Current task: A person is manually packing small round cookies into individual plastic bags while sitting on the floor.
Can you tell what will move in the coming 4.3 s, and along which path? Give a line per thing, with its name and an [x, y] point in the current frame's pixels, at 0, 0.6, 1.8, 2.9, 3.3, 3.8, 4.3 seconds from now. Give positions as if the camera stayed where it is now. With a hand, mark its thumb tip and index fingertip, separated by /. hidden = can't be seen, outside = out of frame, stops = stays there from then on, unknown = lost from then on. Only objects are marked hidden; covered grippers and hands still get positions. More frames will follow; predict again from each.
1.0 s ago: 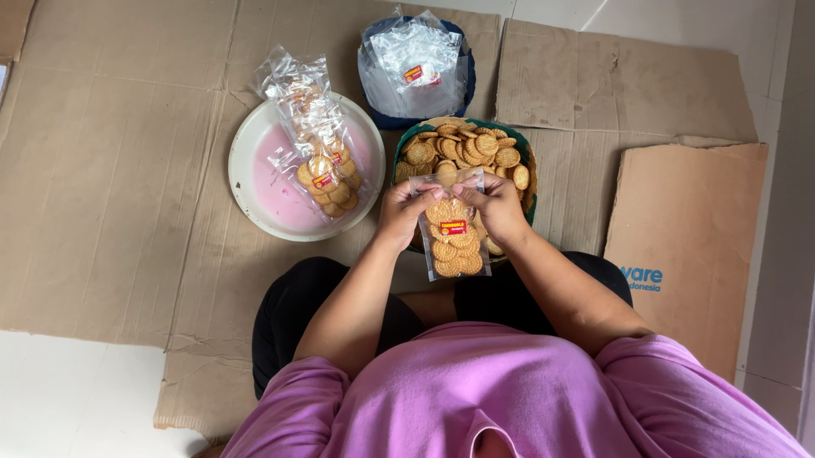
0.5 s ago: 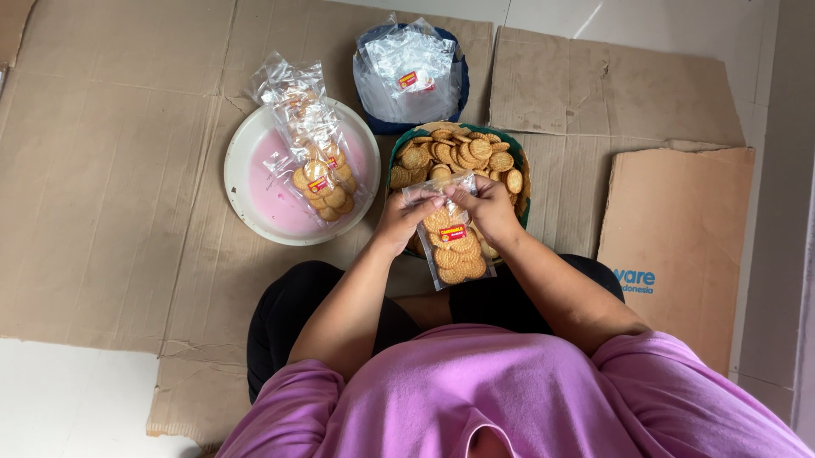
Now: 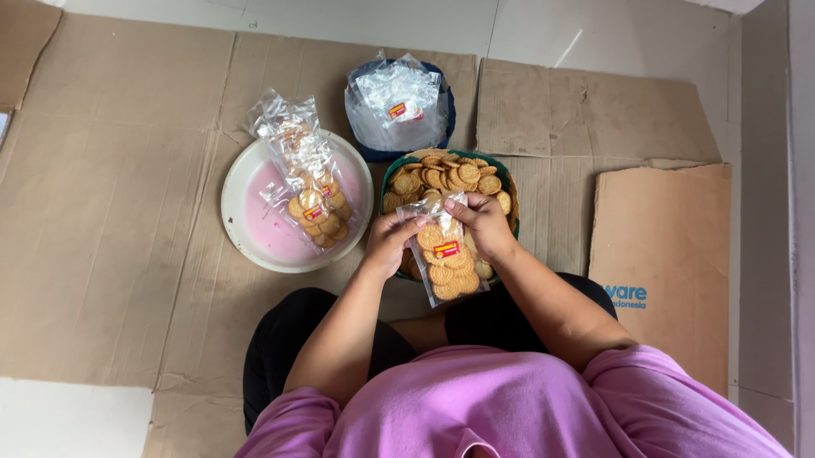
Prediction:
clear bag of cookies with red label: [447, 256] [443, 253] [419, 251] [168, 206] [209, 172] [222, 151] [222, 151]
left hand: [426, 220]/[428, 216] [426, 217]/[423, 218] [429, 213]/[421, 213] [204, 210]/[185, 206] [232, 183]/[219, 179] [224, 171]/[208, 165] [297, 187]/[271, 184]
right hand: [440, 205]/[445, 213] [457, 195]/[452, 212] [447, 205]/[448, 211] [455, 198]/[448, 199] [459, 198]/[451, 198] [463, 191]/[452, 200] [467, 187]/[452, 199]

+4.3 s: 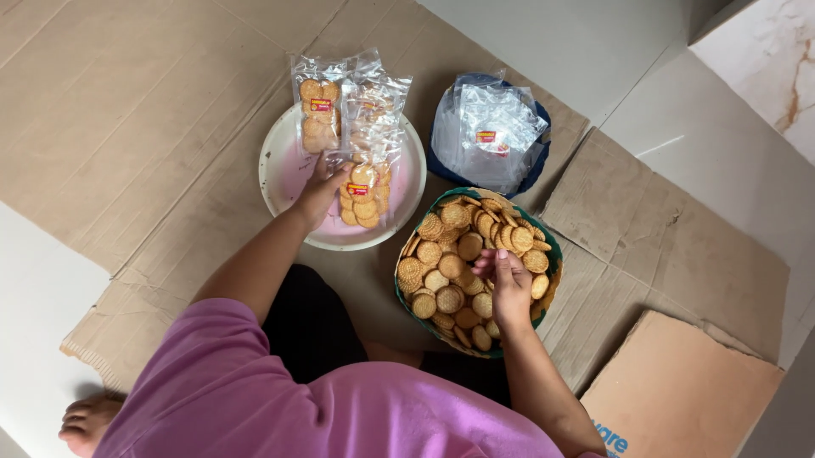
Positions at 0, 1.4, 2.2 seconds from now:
clear bag of cookies with red label: [358, 192] [309, 124] [303, 154]
left hand: [355, 165]/[331, 148] [303, 132]/[268, 104] [381, 197]/[371, 152]

